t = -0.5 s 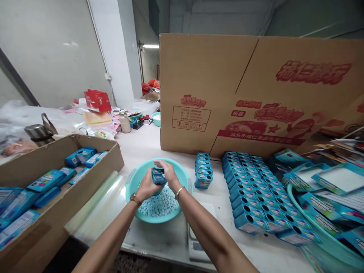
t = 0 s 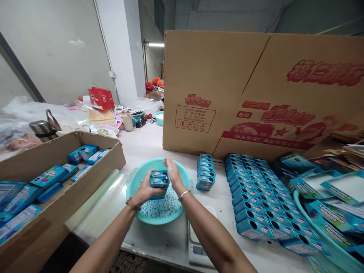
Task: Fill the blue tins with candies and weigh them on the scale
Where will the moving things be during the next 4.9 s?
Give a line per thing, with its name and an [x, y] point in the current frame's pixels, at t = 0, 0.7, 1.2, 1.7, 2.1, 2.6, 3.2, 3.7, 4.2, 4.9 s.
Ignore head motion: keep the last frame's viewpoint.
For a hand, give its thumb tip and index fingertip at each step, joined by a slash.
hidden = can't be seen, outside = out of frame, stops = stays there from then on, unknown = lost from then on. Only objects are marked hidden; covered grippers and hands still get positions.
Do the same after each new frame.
blue candy tin: [160, 175] [149, 186] [157, 184] [158, 179] [158, 177] [166, 180] [211, 209] [205, 217] stops
blue candy tin: [159, 183] [146, 198] [153, 195] [158, 187] [159, 185] [162, 193] [208, 222] [188, 232] [168, 241] [171, 232]
handful of pale blue candies: hidden hidden [173, 180] [166, 177] [170, 169] [181, 172] hidden hidden hidden hidden
left hand: [164, 191]/[159, 172] [152, 205]/[146, 178] [158, 205]/[153, 178] [161, 193]/[157, 175] [159, 192]/[156, 173] [169, 204]/[165, 176] [214, 233]/[208, 203] [195, 242]/[193, 217] [176, 245]/[172, 229] [171, 247]/[166, 224]
right hand: [164, 159]/[159, 161] [162, 200]/[160, 196] [171, 169]/[170, 172] [170, 165]/[168, 165] [172, 163]/[171, 163] [179, 166]/[177, 166] [199, 165]/[198, 166] [176, 177]/[177, 179] [160, 198]/[160, 195] [159, 181]/[159, 181]

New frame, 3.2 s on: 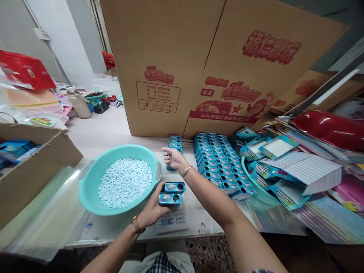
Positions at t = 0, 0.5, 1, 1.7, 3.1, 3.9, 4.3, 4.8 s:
blue candy tin: [174, 187] [170, 195] [170, 195] [170, 195] [189, 182] [183, 189] [179, 192] [176, 193]
blue candy tin: [170, 199] [151, 213] [133, 226] [137, 216] stops
left hand: [174, 208]/[171, 183] [156, 221]/[157, 198] [140, 228]/[138, 214] [131, 233]/[123, 214] [185, 183]/[192, 180] [183, 196]/[184, 184] [181, 200]/[179, 188] [174, 200]/[175, 186]
right hand: [165, 148]/[163, 149] [140, 164]/[141, 165] [125, 187]/[126, 185] [120, 171]/[120, 171] unknown

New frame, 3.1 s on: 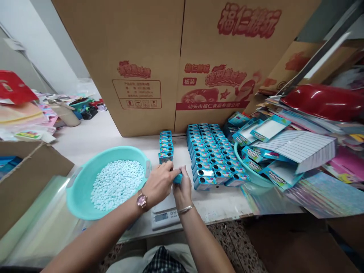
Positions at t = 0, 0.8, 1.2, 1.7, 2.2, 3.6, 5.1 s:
blue candy tin: [176, 177] [171, 186] [167, 189] [165, 190] [160, 190] [168, 189] [165, 166]
left hand: [171, 180]/[179, 175] [171, 192]/[171, 181] [170, 196]/[167, 185] [164, 197]/[164, 184] [131, 196]/[125, 180] [166, 199]/[166, 182] [131, 226]/[125, 216]

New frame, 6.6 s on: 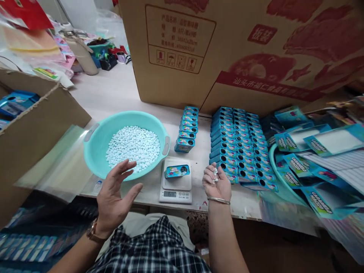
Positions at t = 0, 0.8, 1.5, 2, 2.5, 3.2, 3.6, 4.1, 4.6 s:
blue candy tin: [177, 171] [177, 171] [188, 164] [189, 164] [192, 165] [179, 170] stops
handful of pale blue candies: [215, 176] [206, 167] hidden hidden [194, 173] [212, 174] [210, 174] [202, 178] hidden
left hand: [140, 183]/[125, 161] [175, 181]/[176, 159] [192, 170]/[204, 169] [199, 167]/[208, 164] [189, 166]/[205, 158] [173, 179]/[169, 158] [139, 180]/[133, 165] [148, 187]/[148, 174] [153, 190]/[154, 177]
right hand: [217, 164]/[217, 165] [209, 154]/[208, 155] [200, 157]/[196, 161] [198, 157]/[196, 157] [198, 159]/[198, 159] [216, 159]/[213, 160] [213, 161]/[208, 159] [199, 163]/[194, 162] [186, 168]/[183, 163]

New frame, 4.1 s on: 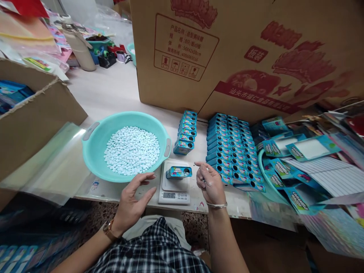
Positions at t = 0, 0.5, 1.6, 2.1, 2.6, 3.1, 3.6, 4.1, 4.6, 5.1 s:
blue candy tin: [179, 173] [179, 173] [179, 173] [179, 173] [179, 173] [179, 173] [179, 173] [179, 173] [182, 171] [186, 149]
handful of pale blue candies: [204, 179] hidden hidden hidden hidden hidden [230, 185] [236, 197] [235, 196] [232, 196]
left hand: [153, 188]/[153, 175] [157, 191]/[157, 179] [156, 192]/[157, 180] [156, 192]/[157, 181] [155, 192]/[156, 180] [155, 192]/[156, 181] [160, 185]/[161, 173] [183, 172]/[186, 149] [180, 175]/[186, 168] [184, 153]/[190, 149]
right hand: [202, 165]/[196, 164] [189, 170]/[185, 165] [191, 169]/[187, 167] [192, 170]/[190, 171] [205, 165]/[202, 170] [189, 171]/[184, 172] [230, 169]/[224, 169] [237, 179]/[231, 179] [237, 179]/[230, 179] [235, 179]/[227, 179]

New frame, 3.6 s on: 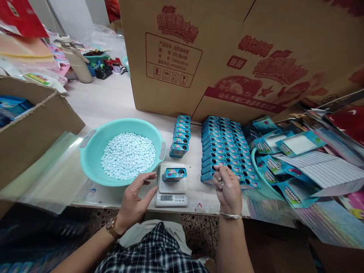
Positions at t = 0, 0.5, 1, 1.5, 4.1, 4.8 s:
blue candy tin: [175, 174] [175, 174] [178, 174] [182, 152] [173, 157] [173, 157]
pair of blue candy tins: hidden hidden hidden hidden outside [136, 154]
handful of pale blue candies: [222, 183] [229, 194] [228, 193] [226, 193] [154, 174] hidden
left hand: [155, 187]/[156, 175] [177, 174]/[179, 151] [176, 177]/[181, 170] [179, 156]/[184, 152] outside [127, 159]/[120, 143]
right hand: [220, 167]/[216, 168] [229, 176]/[223, 177] [229, 177]/[223, 178] [227, 177]/[220, 178] [148, 157]/[144, 159] [161, 158]/[156, 155]

